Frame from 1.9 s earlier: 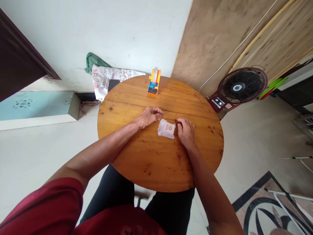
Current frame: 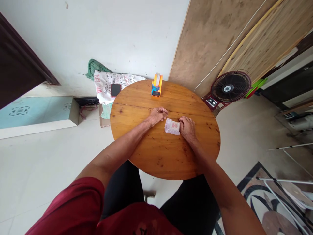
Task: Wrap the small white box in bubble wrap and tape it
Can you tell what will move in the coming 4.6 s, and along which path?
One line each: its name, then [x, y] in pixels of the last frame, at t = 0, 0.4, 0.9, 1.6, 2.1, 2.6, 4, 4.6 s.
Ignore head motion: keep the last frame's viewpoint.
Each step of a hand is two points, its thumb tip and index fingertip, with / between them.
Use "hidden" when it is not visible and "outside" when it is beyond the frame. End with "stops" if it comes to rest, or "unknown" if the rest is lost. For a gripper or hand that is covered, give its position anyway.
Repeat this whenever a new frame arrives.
small white box with red logo: [174, 127] [174, 127] [174, 127] [174, 127] [175, 127] [175, 126] [178, 129] [177, 140]
pinkish bubble wrap sheet: [172, 127] [172, 127] [172, 127] [171, 128] [172, 128] [172, 128] [175, 129] [174, 134]
left hand: [166, 115]/[167, 115] [167, 117]/[167, 116] [169, 119]/[169, 119] [170, 121]/[170, 120] [170, 122]/[170, 120] [169, 122]/[169, 120] [176, 128]/[177, 117] [178, 127]/[175, 128]
right hand: [181, 122]/[178, 122] [181, 122]/[178, 122] [178, 116]/[176, 117] [176, 128]/[175, 123] [177, 122]/[177, 124] [177, 121]/[177, 122] [184, 115]/[182, 116] [188, 111]/[186, 114]

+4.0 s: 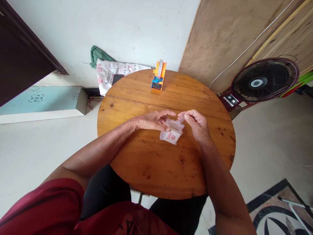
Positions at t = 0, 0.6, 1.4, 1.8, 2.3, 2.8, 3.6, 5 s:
small white box with red logo: [171, 136] [166, 152] [170, 133] stops
pinkish bubble wrap sheet: [172, 132] [171, 139] [169, 125] [170, 127] [169, 123] [175, 123] [173, 123] [172, 118]
left hand: [171, 133]/[177, 117] [174, 131]/[173, 131] [174, 116]/[166, 117] [175, 116]/[168, 119] [172, 111]/[164, 115] [171, 111]/[164, 113] [172, 113]/[167, 113] [170, 119]/[168, 118]
right hand: [185, 116]/[183, 117] [191, 111]/[189, 114] [179, 119]/[180, 115] [175, 120]/[175, 116] [186, 113]/[183, 114] [189, 111]/[185, 116] [188, 110]/[181, 111] [188, 113]/[192, 106]

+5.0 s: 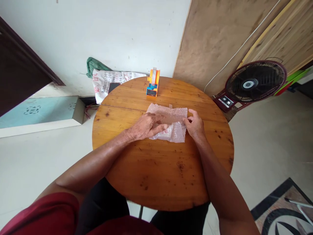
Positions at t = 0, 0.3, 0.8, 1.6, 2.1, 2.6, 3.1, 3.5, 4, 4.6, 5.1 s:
small white box with red logo: [164, 133] [164, 133] [164, 133] [164, 133] [164, 133] [165, 132] [191, 123] [205, 125] stops
pinkish bubble wrap sheet: [168, 123] [167, 123] [163, 135] [163, 135] [162, 136] [162, 130] [164, 131] [159, 133] [160, 128] [161, 131] [162, 133]
left hand: [165, 125]/[163, 124] [163, 129]/[162, 136] [158, 170]/[170, 172] [171, 154]/[174, 153] [170, 142]/[172, 115] [170, 144]/[169, 112] [172, 150]/[176, 124] [167, 153]/[176, 136] [171, 146]/[176, 138] [163, 153]/[177, 140] [167, 148]/[174, 132]
right hand: [183, 118]/[187, 110] [183, 118]/[188, 110] [185, 121]/[188, 111] [185, 122]/[184, 116] [185, 121]/[183, 116] [169, 137]/[165, 125] [195, 127]/[194, 120] [206, 124]/[204, 112] [152, 150]/[151, 140] [178, 145]/[173, 126] [177, 146]/[173, 126]

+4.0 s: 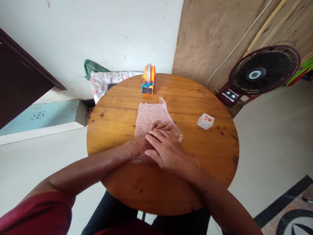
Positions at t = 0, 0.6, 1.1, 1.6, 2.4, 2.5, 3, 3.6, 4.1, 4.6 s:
pinkish bubble wrap sheet: [156, 127] [158, 131] [158, 132] [160, 130] [161, 129] [162, 130] [162, 132] [159, 133] [160, 131] [160, 131]
left hand: [169, 146]/[173, 137] [160, 154]/[175, 139] [164, 148]/[172, 130] [174, 150]/[173, 128] [174, 151]/[174, 130] [174, 152]/[174, 130] [174, 155]/[173, 135] [148, 166]/[154, 150] [158, 139]/[157, 121] [162, 135]/[163, 121]
right hand: [146, 151]/[145, 140] [177, 144]/[171, 124] [175, 146]/[171, 124] [176, 144]/[171, 126] [173, 116]/[173, 113] [174, 115]/[173, 114] [169, 120]/[167, 118] [165, 122]/[167, 116] [164, 123]/[167, 114] [166, 123]/[168, 114]

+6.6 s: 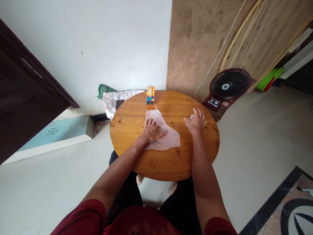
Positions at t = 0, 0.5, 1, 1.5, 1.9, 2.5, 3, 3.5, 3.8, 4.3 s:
small white box with red logo: [193, 118] [190, 116] [155, 131] [178, 126] [178, 127] [178, 128] [164, 139] [168, 133] [172, 128] [172, 127]
left hand: [166, 134]/[160, 124] [166, 134]/[162, 124] [163, 133]/[161, 122] [166, 134]/[161, 120] [164, 129]/[160, 118] [162, 135]/[168, 125] [166, 140]/[169, 129] [164, 136]/[170, 127] [162, 136]/[167, 122] [162, 137]/[168, 121]
right hand: [186, 118]/[193, 110] [191, 114]/[193, 108] [152, 128]/[150, 127] [177, 129]/[177, 121] [177, 128]/[179, 118] [176, 131]/[175, 124] [165, 143]/[159, 134] [170, 133]/[166, 127] [172, 130]/[171, 124] [170, 131]/[170, 122]

